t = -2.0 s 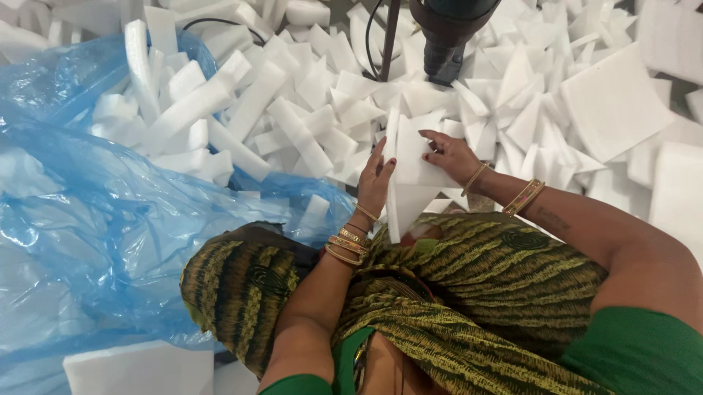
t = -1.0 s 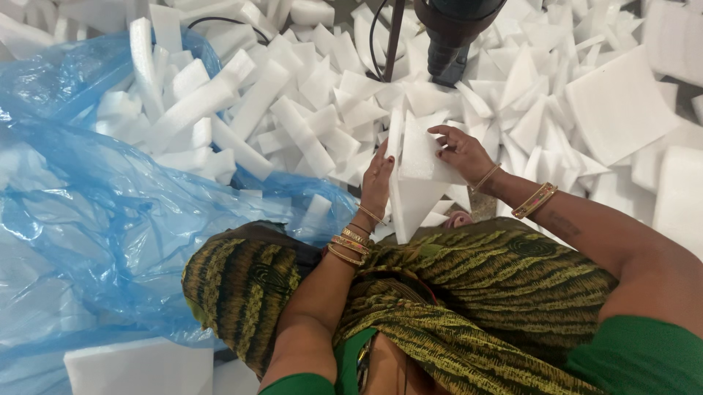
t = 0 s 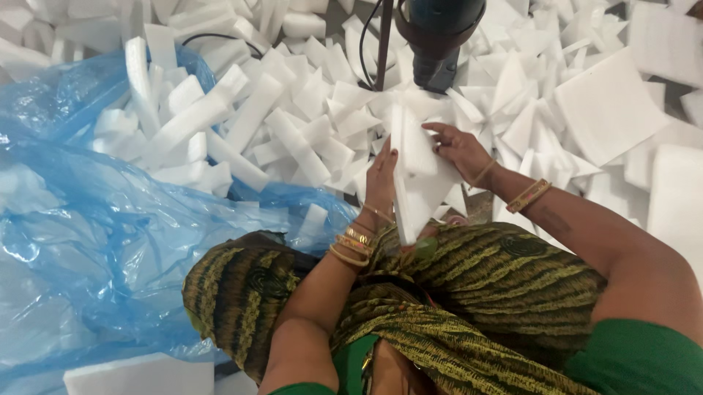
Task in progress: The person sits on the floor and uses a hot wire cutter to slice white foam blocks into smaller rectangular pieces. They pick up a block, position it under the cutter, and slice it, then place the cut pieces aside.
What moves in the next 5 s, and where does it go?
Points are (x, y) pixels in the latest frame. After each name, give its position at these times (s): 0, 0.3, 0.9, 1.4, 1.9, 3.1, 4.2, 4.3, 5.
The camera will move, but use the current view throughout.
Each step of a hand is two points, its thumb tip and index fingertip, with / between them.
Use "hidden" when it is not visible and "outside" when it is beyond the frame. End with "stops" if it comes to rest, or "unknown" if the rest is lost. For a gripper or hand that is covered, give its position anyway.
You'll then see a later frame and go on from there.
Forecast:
folded white foam corner piece: (416, 170) (424, 132) (418, 170) (410, 183) (392, 162) (416, 166) (412, 156) (402, 135) (405, 142)
left hand: (395, 152)/(395, 136) (398, 92)/(401, 82) (393, 162)/(387, 132) (388, 175)/(379, 147) (376, 167)/(358, 138) (357, 177)/(361, 166) (402, 159)/(399, 122) (395, 133)/(393, 96) (394, 144)/(388, 109)
right hand: (439, 153)/(424, 129) (444, 105)/(430, 79) (437, 147)/(425, 116) (422, 160)/(411, 131) (408, 163)/(404, 129) (455, 114)/(450, 98) (428, 112)/(410, 107) (422, 86)/(405, 88) (412, 100)/(394, 87)

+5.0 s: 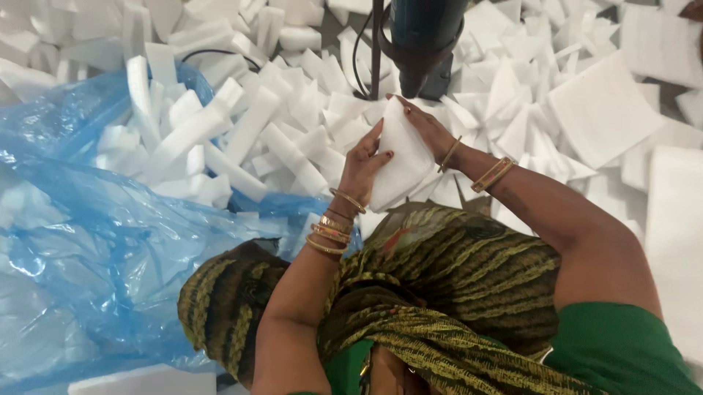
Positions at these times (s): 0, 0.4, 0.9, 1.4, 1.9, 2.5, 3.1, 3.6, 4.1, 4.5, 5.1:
folded white foam corner piece: (402, 156) (414, 200) (412, 205) (402, 196) (403, 207) (418, 212) (419, 172) (404, 145) (409, 210) (407, 209) (403, 181)
left hand: (391, 157)/(385, 123) (406, 199)/(396, 161) (402, 212)/(390, 168) (364, 191)/(366, 161) (391, 206)/(371, 164) (413, 219)/(394, 173) (412, 180)/(400, 133) (399, 144)/(385, 104) (406, 208)/(389, 168) (383, 196)/(388, 169) (396, 221)/(376, 171)
right hand: (408, 114)/(390, 101) (418, 154)/(400, 139) (441, 157)/(428, 133) (423, 221)/(416, 175) (440, 164)/(431, 144) (424, 179)/(413, 157) (438, 138)/(426, 122) (416, 115)/(405, 97) (408, 168)/(389, 152) (408, 166)/(390, 155) (426, 141)/(421, 131)

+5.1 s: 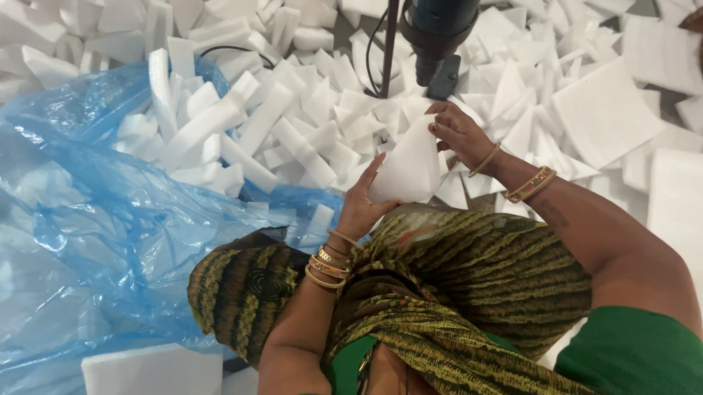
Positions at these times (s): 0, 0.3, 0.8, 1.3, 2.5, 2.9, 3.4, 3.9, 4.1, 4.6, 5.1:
folded white foam corner piece: (409, 165) (410, 149) (393, 213) hidden hidden hidden hidden hidden hidden hidden hidden
white foam strip: (302, 153) (302, 153) (302, 153) (302, 153) (302, 153) (302, 153) (304, 141) (331, 148) (358, 149) (368, 182) (360, 180)
white foam triangle: hidden hidden hidden hidden (442, 162) (442, 162) (423, 150) (423, 149) (406, 149) (407, 152) (407, 160)
left hand: (402, 203)/(383, 154) (402, 196)/(386, 145) (370, 230)/(390, 193) (281, 14)/outside (330, 187)/(314, 184) (326, 152)/(302, 159) (327, 154)/(308, 161) (355, 170)/(328, 154) (375, 176)/(356, 145) (370, 162)/(367, 148) (366, 158)/(360, 149)
right hand: (431, 126)/(427, 117) (432, 106)/(422, 101) (430, 174)/(426, 169) (444, 184)/(440, 171) (476, 194)/(471, 182) (473, 157)/(471, 149) (445, 178)/(444, 177) (430, 168)/(427, 169) (412, 159)/(406, 139) (410, 167)/(410, 135) (415, 165)/(415, 145)

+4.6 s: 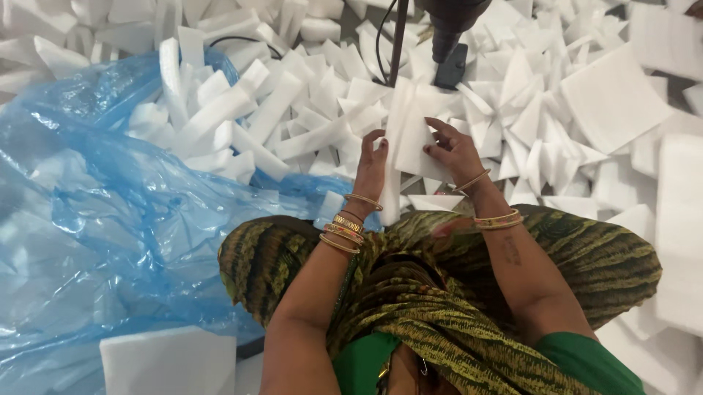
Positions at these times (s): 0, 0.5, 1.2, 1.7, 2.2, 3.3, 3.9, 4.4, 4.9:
white foam strip: (395, 151) (385, 163) (391, 159) (393, 163) (418, 114) (403, 163) (367, 148) (369, 140) (372, 145)
white foam triangle: (421, 140) (421, 147) (418, 148) (417, 151) (439, 113) (425, 143) (393, 162) (405, 156) (398, 167)
left hand: (388, 146)/(384, 134) (383, 143)/(376, 136) (389, 143)/(386, 118) (391, 147)/(391, 119) (431, 108)/(425, 75) (397, 139)/(394, 114) (357, 132)/(352, 120) (365, 129)/(359, 111) (369, 130)/(364, 117)
right hand: (426, 151)/(426, 121) (431, 149)/(431, 129) (430, 146)/(427, 123) (430, 152)/(422, 125) (446, 108)/(439, 85) (436, 140)/(425, 110) (413, 158)/(407, 144) (424, 221)/(427, 203) (428, 208)/(428, 197)

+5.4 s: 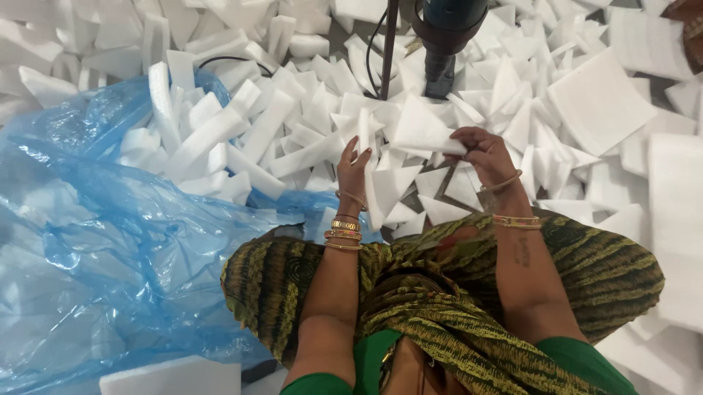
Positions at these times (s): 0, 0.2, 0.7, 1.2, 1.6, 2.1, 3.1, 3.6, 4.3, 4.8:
white foam strip: (368, 169) (376, 169) (391, 178) (390, 175) (389, 177) (403, 148) (406, 188) (407, 188) (401, 182) (424, 206)
white foam triangle: (392, 188) (397, 190) (408, 202) (411, 199) (410, 199) (425, 177) (425, 210) (422, 210) (426, 213) (418, 199)
white foam triangle: (423, 128) (413, 141) (420, 145) (413, 152) (413, 154) (424, 126) (429, 164) (431, 165) (432, 165) (395, 175)
left hand: (369, 151)/(358, 137) (378, 153)/(367, 135) (398, 164)/(392, 141) (387, 156)/(384, 137) (387, 156)/(383, 139) (397, 118)/(403, 107) (400, 169)/(392, 144) (413, 173)/(398, 141) (403, 166)/(401, 138) (397, 180)/(440, 172)
right hand: (468, 157)/(456, 137) (456, 166)/(442, 149) (435, 159)/(433, 131) (431, 165)/(420, 138) (426, 168)/(417, 140) (437, 135)/(430, 111) (438, 168)/(429, 131) (436, 170)/(428, 130) (464, 138)/(460, 101) (463, 153)/(436, 125)

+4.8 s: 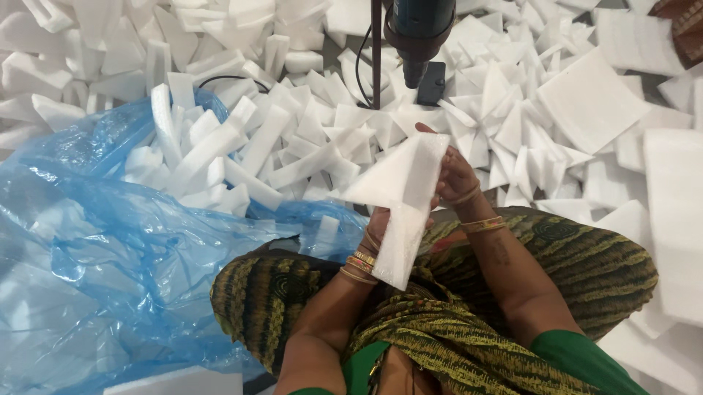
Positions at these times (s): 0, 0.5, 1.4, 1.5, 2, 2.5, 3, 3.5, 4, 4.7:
white foam strip: (412, 211) (425, 180) (410, 201) (410, 201) (404, 177) (383, 126) (404, 194) (409, 217) (404, 207) (360, 189)
white foam triangle: (406, 204) (400, 193) (405, 198) (406, 197) (399, 173) (379, 119) (402, 187) (408, 209) (402, 201) (356, 184)
white foam triangle: (381, 181) (407, 147) (421, 174) (421, 174) (418, 151) hidden hidden hidden hidden (376, 161)
left hand: (384, 186)/(425, 177) (391, 184)/(368, 153) (403, 184)/(390, 151) (403, 183)/(392, 151) (395, 152)/(392, 128) (374, 95)/(375, 73) (394, 169)/(390, 146) (401, 194)/(397, 167) (399, 190)/(397, 160) (345, 164)/(340, 144)
right hand: (447, 157)/(420, 132) (452, 131)/(449, 116) (416, 155)/(405, 150) (417, 155)/(407, 151) (416, 126)/(403, 124) (398, 83)/(393, 75) (406, 149)/(392, 136) (411, 156)/(390, 147) (436, 132)/(406, 128) (389, 205)/(376, 176)

